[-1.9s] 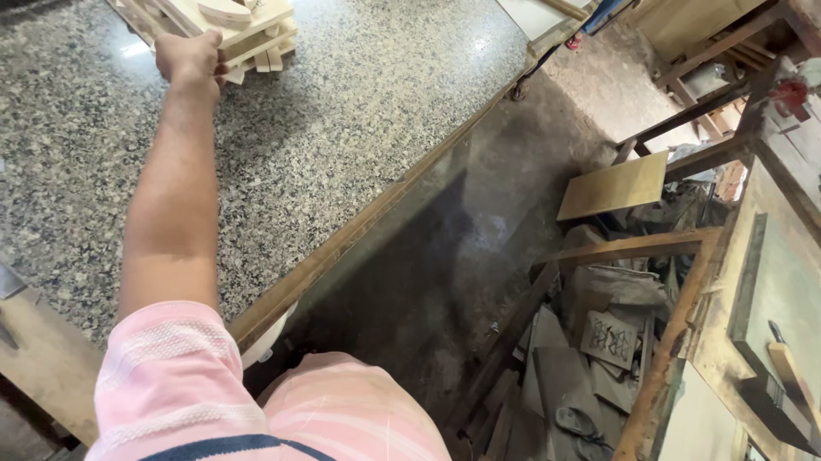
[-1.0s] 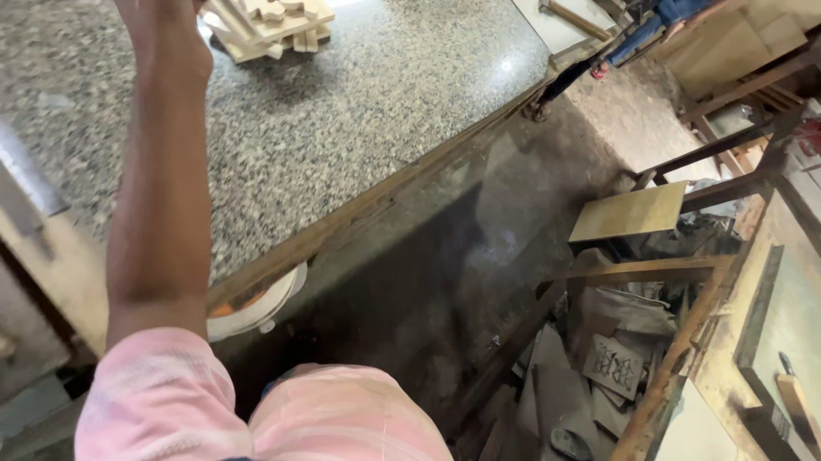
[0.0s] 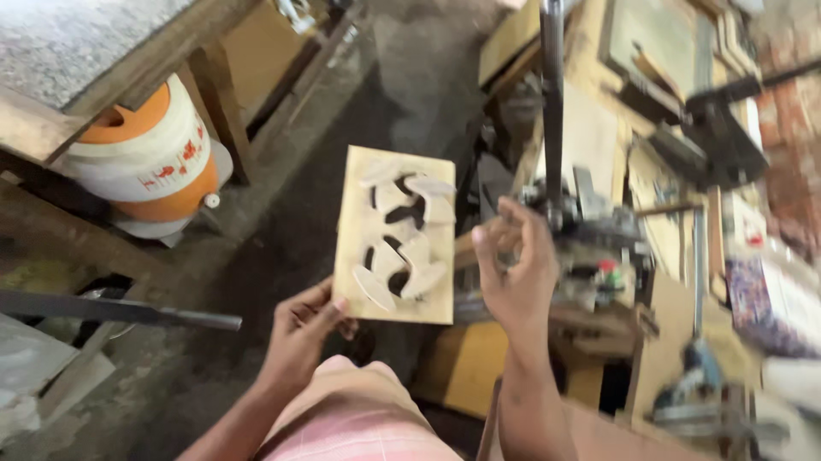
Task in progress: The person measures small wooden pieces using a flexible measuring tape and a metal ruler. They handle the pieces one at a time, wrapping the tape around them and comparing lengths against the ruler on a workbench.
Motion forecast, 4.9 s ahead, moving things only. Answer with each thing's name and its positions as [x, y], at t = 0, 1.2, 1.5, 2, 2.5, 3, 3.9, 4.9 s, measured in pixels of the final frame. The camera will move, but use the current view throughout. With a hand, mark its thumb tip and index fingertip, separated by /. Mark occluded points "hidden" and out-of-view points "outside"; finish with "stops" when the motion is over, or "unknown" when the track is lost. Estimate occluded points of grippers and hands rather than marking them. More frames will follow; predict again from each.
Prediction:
plywood board with cutouts: [395, 236] [462, 81] [487, 67] stops
small shaped wooden piece: hidden hidden hidden hidden hidden hidden [553, 211] [511, 233]
long wooden block with dark face: hidden [591, 232] [591, 232] [591, 232] [591, 232] [591, 232] [591, 232] [602, 252]
left hand: [343, 304]/[351, 277] [408, 97]/[415, 57] [416, 59]/[419, 30] [459, 91]/[481, 58] [454, 80]/[484, 74] [479, 56]/[500, 32] [532, 194]/[559, 169] [500, 227]/[535, 215]
right hand: [479, 234]/[505, 203] [451, 142]/[463, 143] [438, 140]/[441, 137] [549, 75]/[580, 59] [505, 72]/[528, 43] [545, 140]/[577, 134] [527, 224]/[559, 216] [548, 280]/[584, 261]

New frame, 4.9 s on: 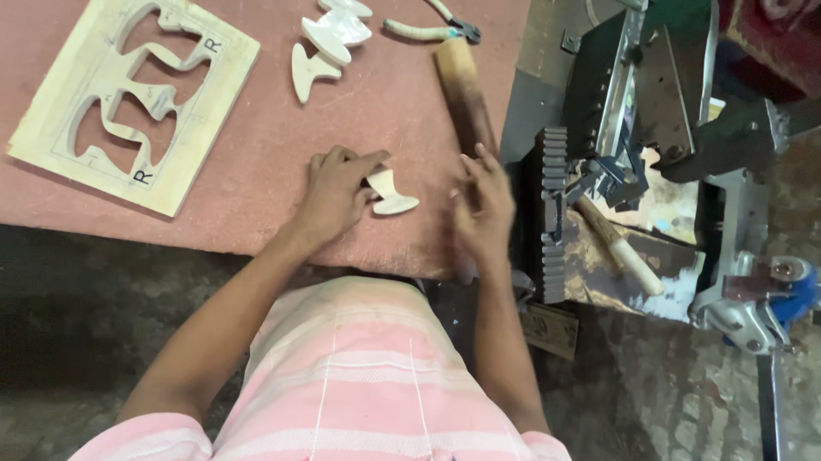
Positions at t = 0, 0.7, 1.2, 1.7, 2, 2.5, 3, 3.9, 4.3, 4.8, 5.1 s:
small shaped wooden piece: [389, 195] [398, 211] [407, 212] [412, 209] [412, 208] [422, 205] [433, 194] stops
long wooden block with dark face: [468, 109] [495, 117] [487, 84] stops
blue steel ruler strip: hidden hidden hidden hidden hidden hidden hidden hidden hidden [667, 178] [633, 269]
left hand: [374, 197]/[385, 152] [360, 209]/[365, 160] [397, 232]/[391, 166] [408, 236]/[398, 165] [409, 238]/[400, 167] [400, 221]/[398, 165] [395, 217]/[399, 167] [403, 207]/[404, 166] [508, 237]/[525, 206] [602, 291]/[622, 271] [656, 295]/[657, 268]
right hand: [456, 191]/[467, 153] [483, 145]/[508, 120] [410, 242]/[419, 214] [422, 236]/[430, 210] [426, 236]/[431, 208] [426, 242]/[427, 227] [432, 245]/[431, 234] [480, 269]/[499, 278] [717, 242]/[705, 247] [666, 191]/[677, 186] [638, 296]/[634, 301]

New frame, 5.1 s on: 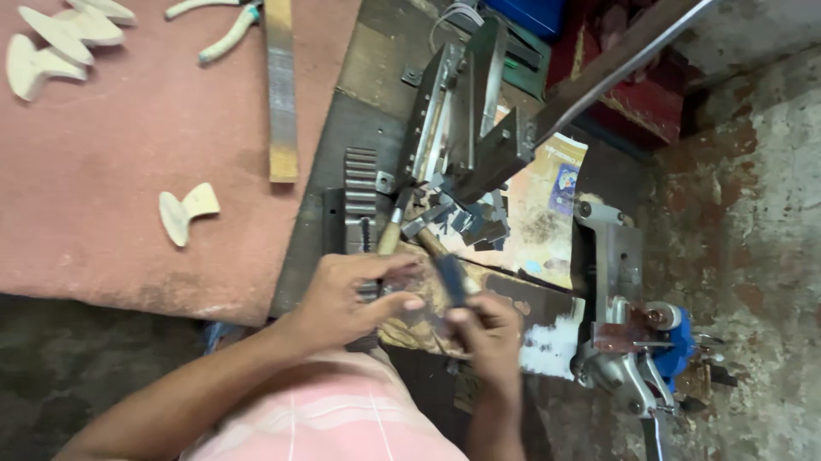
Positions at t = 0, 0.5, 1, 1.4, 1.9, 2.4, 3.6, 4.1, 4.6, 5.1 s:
blue steel ruler strip: [450, 278] outside [350, 113] [363, 94] [288, 131] [142, 203] hidden [323, 233] [264, 264] [197, 299]
small black metal strip: [366, 234] [366, 234] [366, 234] [366, 234] [364, 231] [362, 228] hidden hidden hidden [375, 282]
left hand: [410, 294]/[415, 264] outside [423, 148]/[420, 142] [423, 136]/[421, 134] [392, 140]/[417, 132] [152, 198]/[133, 180] [374, 280]/[353, 197] [353, 282]/[311, 205] [296, 275]/[321, 246] [287, 284]/[321, 254]
right hand: [455, 307]/[455, 313] [447, 255]/[435, 273] [686, 38]/outside [697, 242]/outside [660, 163]/[816, 160] [368, 245]/[380, 234] [376, 301]/[380, 269] [371, 295]/[379, 276] [362, 308]/[371, 300] [364, 302]/[368, 306]

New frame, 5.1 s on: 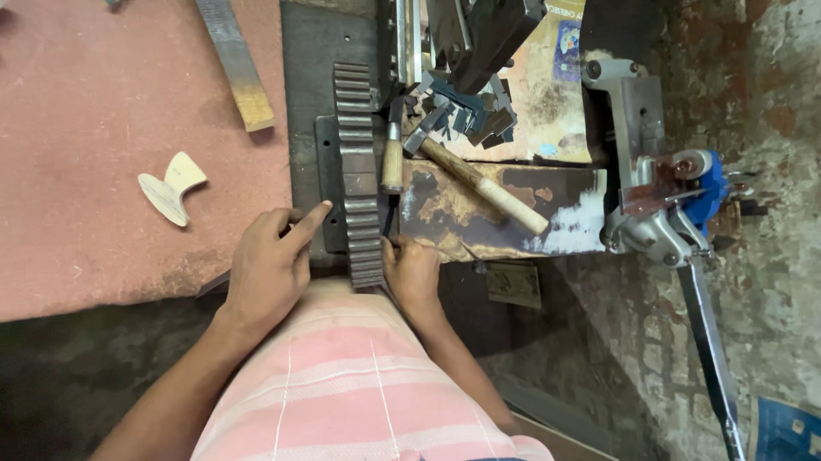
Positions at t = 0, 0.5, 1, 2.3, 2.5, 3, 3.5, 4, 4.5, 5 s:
blue steel ruler strip: [218, 282] [229, 266] [227, 269] [273, 240] [227, 218] [3, 204] stops
wooden-handled hammer: [478, 182] [478, 182] [478, 182] [405, 224] [449, 252] [483, 229] stops
white flexible tape strip: outside outside outside outside outside outside outside outside outside [69, 136]
left hand: [302, 243]/[326, 204] [306, 251]/[344, 211] [310, 238]/[328, 191] [326, 221]/[325, 190] [271, 199]/[273, 193] [245, 274]/[173, 204] outside [43, 316]/[0, 290] outside [114, 241]/[135, 229]
right hand: [385, 238]/[390, 241] [391, 226]/[399, 231] [447, 199]/[455, 198] [415, 242]/[418, 220] [437, 265]/[442, 238] [307, 221]/[292, 205] outside outside [52, 211]/[2, 174] [578, 186]/[568, 180]

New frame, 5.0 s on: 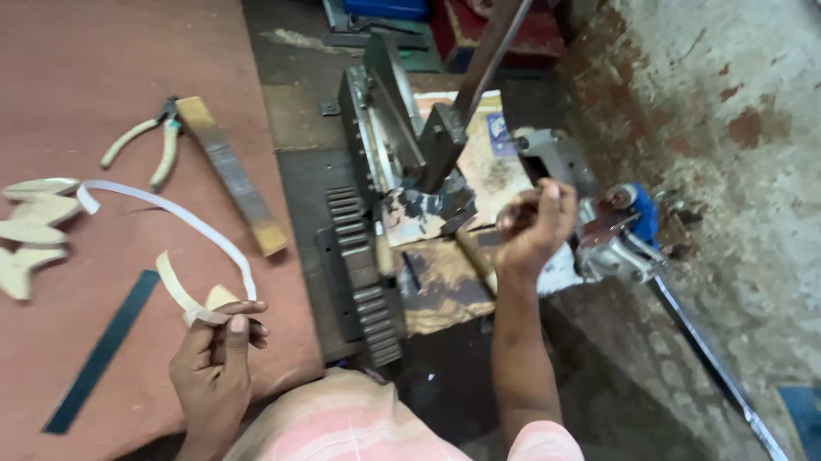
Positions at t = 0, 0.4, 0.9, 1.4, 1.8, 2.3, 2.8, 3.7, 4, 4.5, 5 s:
small shaped wooden piece: [221, 298] [221, 298] [221, 298] [221, 298] [221, 298] [221, 298] [221, 298] [199, 315] [203, 305] [226, 294] [206, 299]
white flexible tape strip: [221, 243] [266, 228] [281, 248] [202, 202] [33, 291] outside [216, 187] [172, 195] [165, 232] [144, 239] [127, 241]
green pen: hidden hidden hidden [611, 95] [238, 266] [188, 258] stops
left hand: [242, 316]/[251, 305] [306, 301]/[300, 292] [281, 358]/[277, 354] [199, 323]/[203, 319] outside outside outside [194, 333]/[164, 313] [203, 323]/[188, 294] [227, 327]/[205, 288] [214, 329]/[187, 294]
right hand: [551, 193]/[543, 191] [441, 105]/[446, 94] [399, 37]/[395, 31] [496, 103]/[489, 88] [256, 271]/[244, 256] [117, 340]/[119, 328] [356, 243]/[352, 238] [319, 261]/[326, 244] [317, 281]/[320, 266] [251, 312]/[245, 302] [245, 329]/[241, 303]

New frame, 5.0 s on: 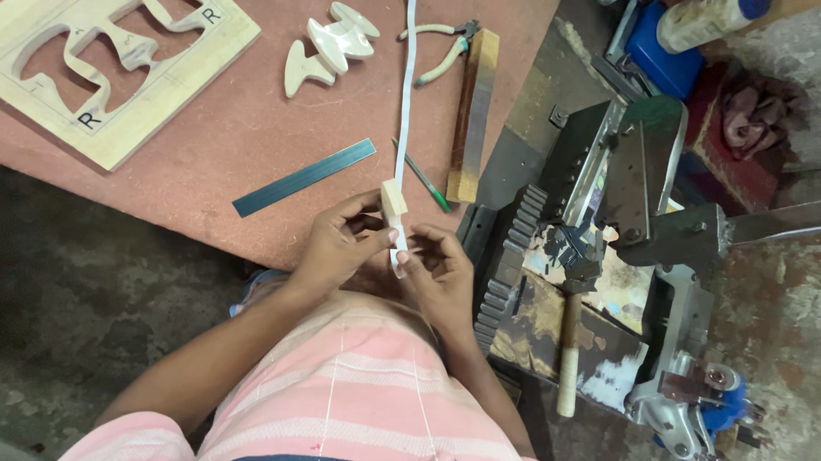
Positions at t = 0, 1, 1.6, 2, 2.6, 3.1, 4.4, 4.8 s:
small shaped wooden piece: [394, 207] [398, 211] [398, 214] [377, 204] [370, 200] [386, 221] stops
green pen: [422, 177] [422, 177] [422, 177] [425, 176] [468, 207] [473, 259] [461, 269] [468, 266]
left hand: [394, 236]/[392, 194] [394, 241]/[387, 197] [396, 247]/[390, 200] [381, 236]/[377, 193] [373, 232]/[369, 192] [387, 246]/[379, 201] stops
right hand: [404, 253]/[413, 232] [400, 258]/[404, 237] [404, 257]/[408, 241] [429, 204]/[428, 191] [466, 195]/[473, 169] [424, 251]/[423, 246] [412, 249]/[411, 244] [416, 248]/[415, 242]

